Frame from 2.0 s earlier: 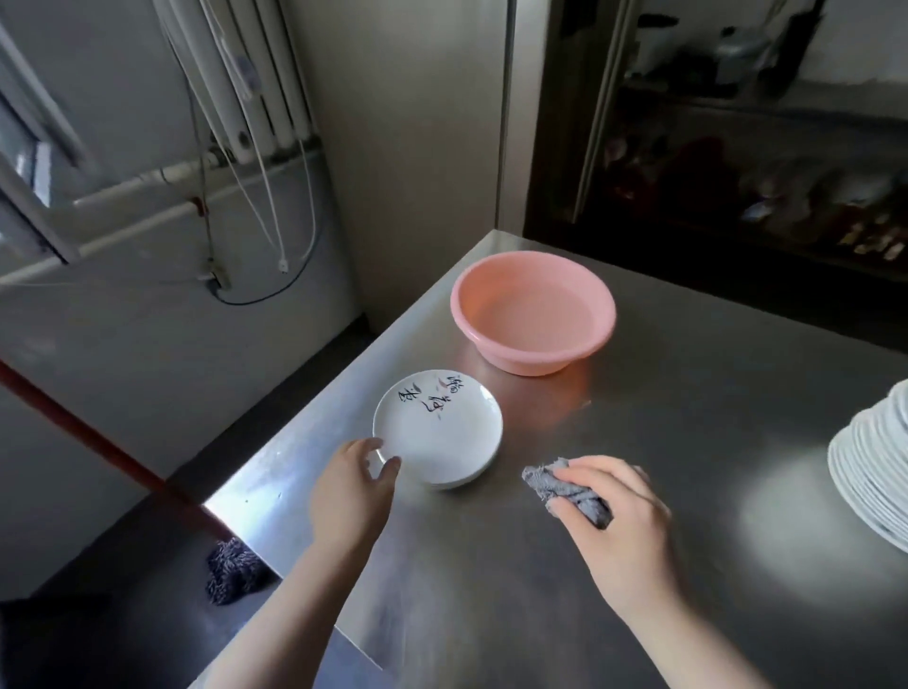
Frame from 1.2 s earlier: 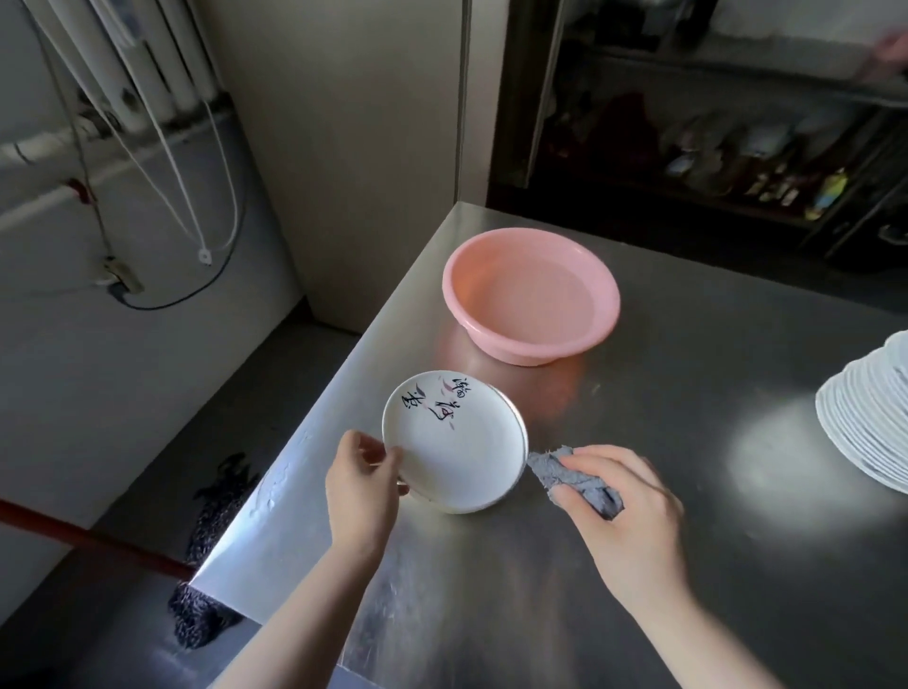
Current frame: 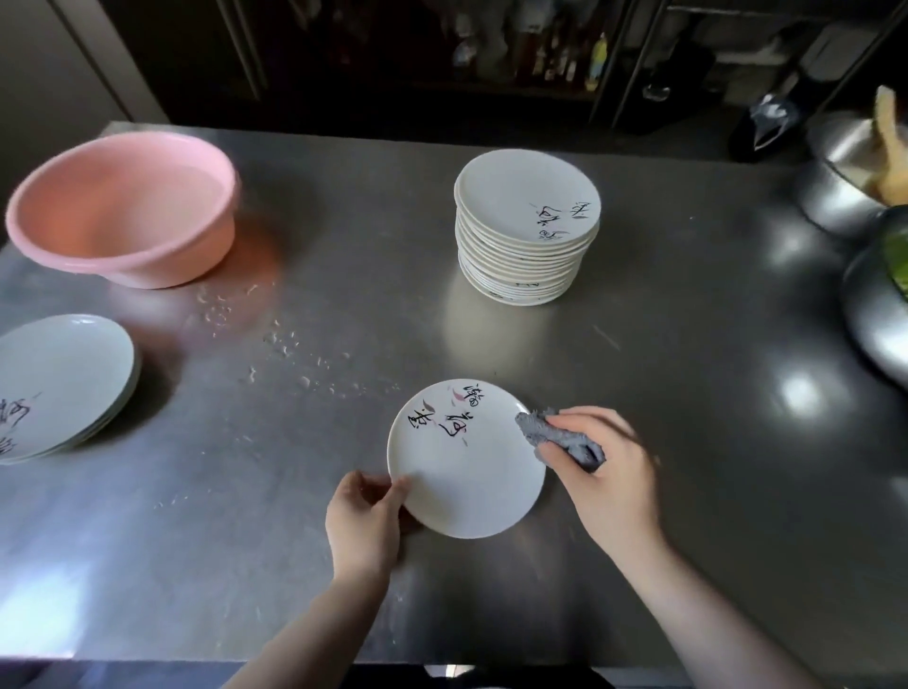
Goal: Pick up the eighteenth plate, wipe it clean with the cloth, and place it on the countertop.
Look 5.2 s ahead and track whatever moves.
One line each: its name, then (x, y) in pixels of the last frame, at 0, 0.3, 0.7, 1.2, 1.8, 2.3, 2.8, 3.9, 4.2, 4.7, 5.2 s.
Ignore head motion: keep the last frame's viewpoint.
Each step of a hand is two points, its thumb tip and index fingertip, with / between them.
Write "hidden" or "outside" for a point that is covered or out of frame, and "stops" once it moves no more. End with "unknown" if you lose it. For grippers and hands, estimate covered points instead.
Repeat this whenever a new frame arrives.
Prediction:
white plate with black calligraphy: (467, 457) (465, 457) (466, 456) (467, 455) (467, 451) (477, 461) (478, 461) (476, 458) (480, 453) (486, 455) (476, 449)
gray cloth: (559, 439) (513, 433) (452, 426) (484, 441) (461, 393) (468, 401) (475, 403) (476, 403) (482, 399) (482, 397) (490, 396)
left hand: (405, 479)/(390, 491) (386, 439)/(378, 441) (406, 421)/(411, 409) (405, 424)/(412, 414) (422, 398)/(429, 393) (436, 400)/(431, 411) (428, 404)/(419, 410) (422, 424)/(401, 426) (412, 430)/(402, 441) (412, 440)/(403, 448) (404, 419)/(393, 423)
right hand: (545, 451)/(547, 425) (503, 449)/(515, 409) (451, 431)/(448, 400) (490, 450)/(480, 425) (477, 410)/(461, 390) (477, 416)/(469, 391) (480, 408)/(476, 396) (480, 409)/(474, 395) (487, 403)/(480, 389) (489, 397)/(476, 382) (494, 400)/(487, 384)

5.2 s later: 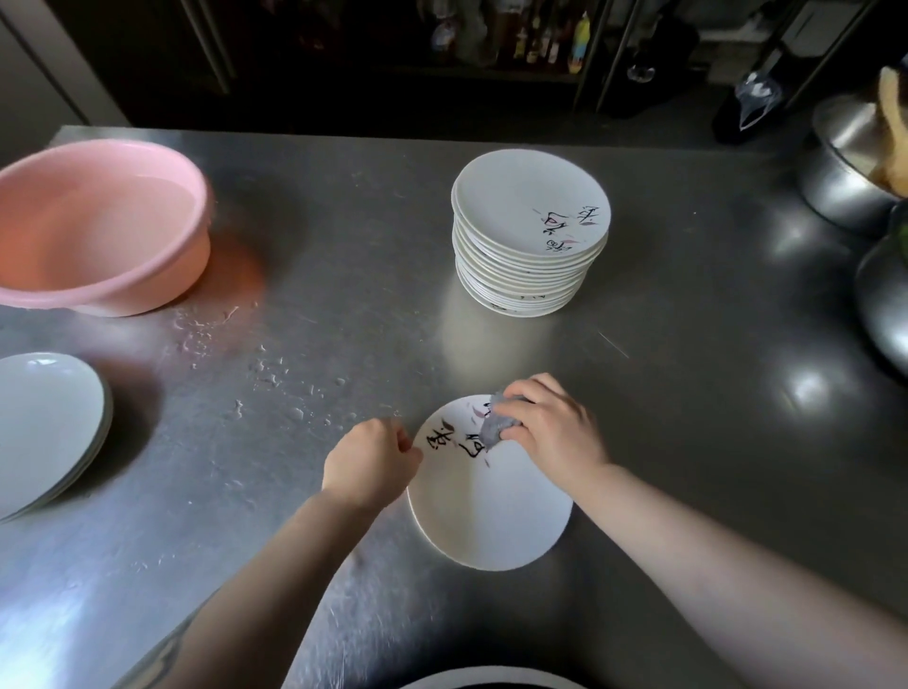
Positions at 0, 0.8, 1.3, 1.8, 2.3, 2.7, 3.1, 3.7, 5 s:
white plate with black calligraphy: (490, 482) (468, 469) (473, 480) (473, 476) (486, 414) (480, 296) (483, 263) outside outside
gray cloth: (499, 420) (514, 470) (529, 485) (537, 506) (587, 414) (583, 249) (463, 210) outside outside
left hand: (408, 449)/(397, 456) (401, 425)/(400, 434) (433, 517)/(434, 497) (465, 569)/(463, 553) (463, 409)/(447, 417) (373, 245)/(406, 257) (360, 219)/(404, 232) outside outside
right hand: (504, 425)/(496, 407) (516, 470)/(509, 451) (530, 489)/(522, 466) (531, 513)/(530, 482) (571, 418)/(583, 383) (556, 260)/(577, 200) (450, 231)/(455, 169) outside outside

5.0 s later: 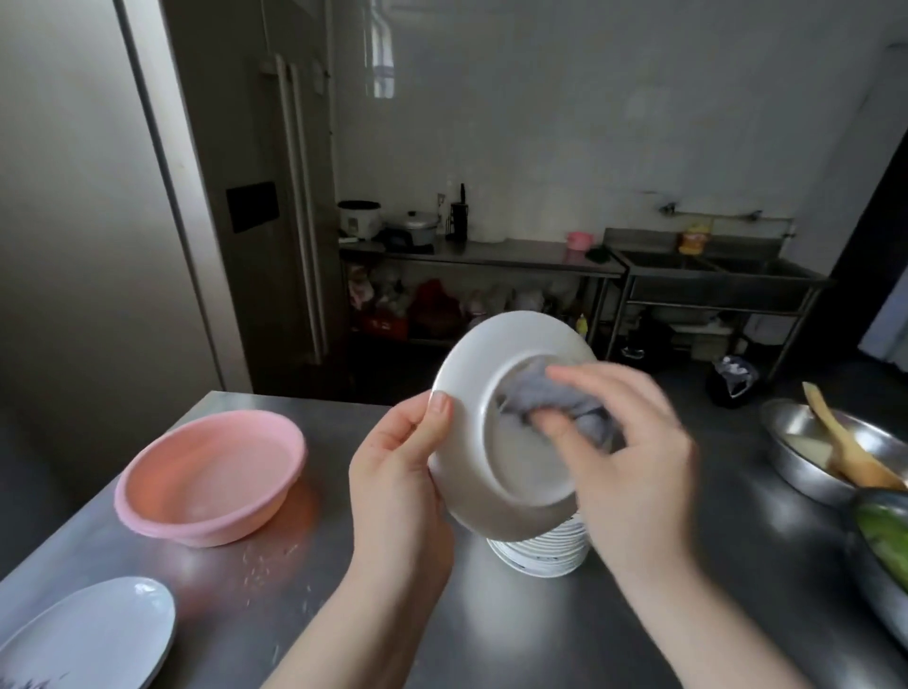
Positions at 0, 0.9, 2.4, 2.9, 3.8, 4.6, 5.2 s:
white plate with black calligraphy: (518, 425) (492, 448) (480, 406) (495, 397) (522, 411) (544, 449) (548, 475)
gray cloth: (556, 402) (503, 386) (566, 469) (578, 437) (641, 393) (674, 548) (654, 560)
left hand: (452, 396)/(471, 406) (454, 401)/(462, 399) (399, 392)/(418, 399) (410, 394)/(430, 384) (452, 410)/(458, 420) (555, 451)/(553, 456) (568, 521)/(564, 511)
right hand: (540, 406)/(554, 368) (508, 385)/(504, 359) (557, 468)/(565, 443) (571, 432)/(573, 405) (621, 392)/(630, 362) (660, 537)/(662, 524) (644, 555)/(645, 538)

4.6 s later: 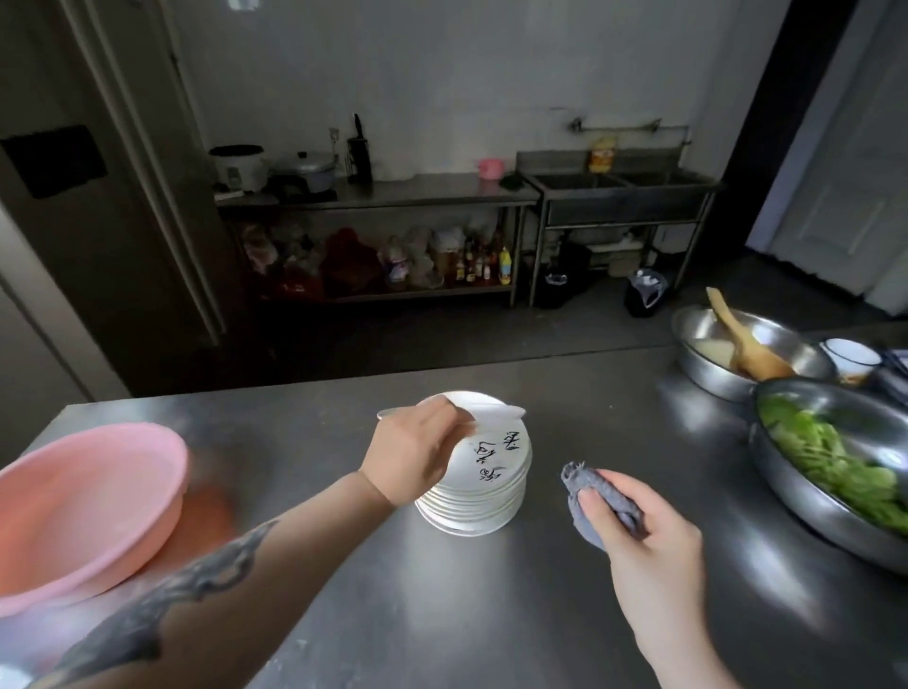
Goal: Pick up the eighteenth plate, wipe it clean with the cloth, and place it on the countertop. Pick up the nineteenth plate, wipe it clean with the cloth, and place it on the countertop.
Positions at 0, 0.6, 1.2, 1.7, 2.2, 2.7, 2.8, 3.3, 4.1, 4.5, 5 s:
white plate with black calligraphy: (457, 415) (471, 436) stops
gray cloth: (599, 503) (581, 514) (561, 520) (497, 561) outside outside outside outside outside outside outside
left hand: (466, 419)/(465, 423) (495, 482)/(490, 472) (475, 486)/(473, 480) (392, 548)/(396, 532) outside outside outside outside outside outside outside
right hand: (584, 493)/(585, 481) (571, 510)/(570, 493) (552, 515)/(550, 499) (489, 569)/(483, 544) outside outside outside outside outside outside outside/(486, 687)

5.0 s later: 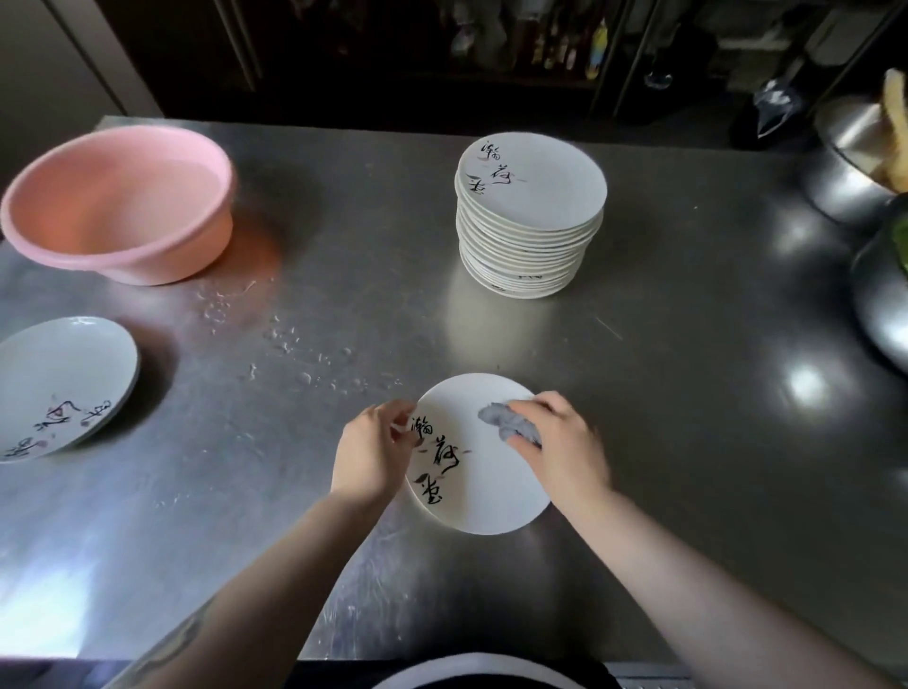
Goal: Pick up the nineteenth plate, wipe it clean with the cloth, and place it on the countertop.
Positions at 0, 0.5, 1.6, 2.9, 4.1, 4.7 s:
white plate with black calligraphy: (480, 453) (480, 454) (475, 473) (470, 461) (474, 447) (473, 429)
gray cloth: (509, 422) (492, 425) (476, 392) (475, 390) (486, 378) (514, 421)
left hand: (415, 436)/(420, 415) (406, 437)/(424, 419) (442, 401)/(441, 395) (441, 387)/(430, 395) (401, 429)/(388, 430) (413, 400)/(397, 414)
right hand: (510, 430)/(510, 403) (496, 437)/(493, 417) (495, 416)/(472, 391) (479, 402)/(475, 383) (495, 385)/(491, 371) (518, 423)/(511, 406)

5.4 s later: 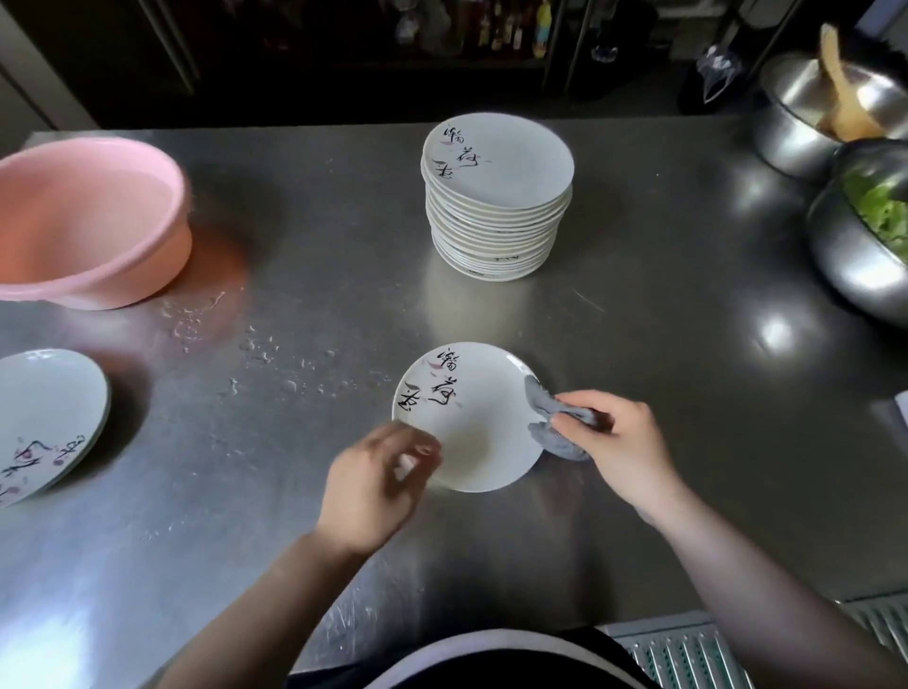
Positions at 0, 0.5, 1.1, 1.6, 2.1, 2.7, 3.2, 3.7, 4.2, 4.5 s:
white plate with black calligraphy: (470, 416) (471, 413) (452, 365) (441, 184) (437, 151) outside outside (443, 34) (452, 57) (440, 59)
gray cloth: (560, 420) (552, 445) (537, 353) (512, 90) outside outside (536, 36) (418, 32) outside outside
left hand: (435, 453)/(435, 453) (456, 488)/(460, 483) (435, 344)/(433, 349) (340, 119)/(356, 124) (300, 33)/(328, 49) outside outside outside outside outside
right hand: (555, 422)/(549, 406) (547, 447)/(546, 425) (535, 357)/(538, 327) (514, 119)/(513, 34) (368, 1)/outside outside (521, 41)/outside (431, 73)/outside outside outside

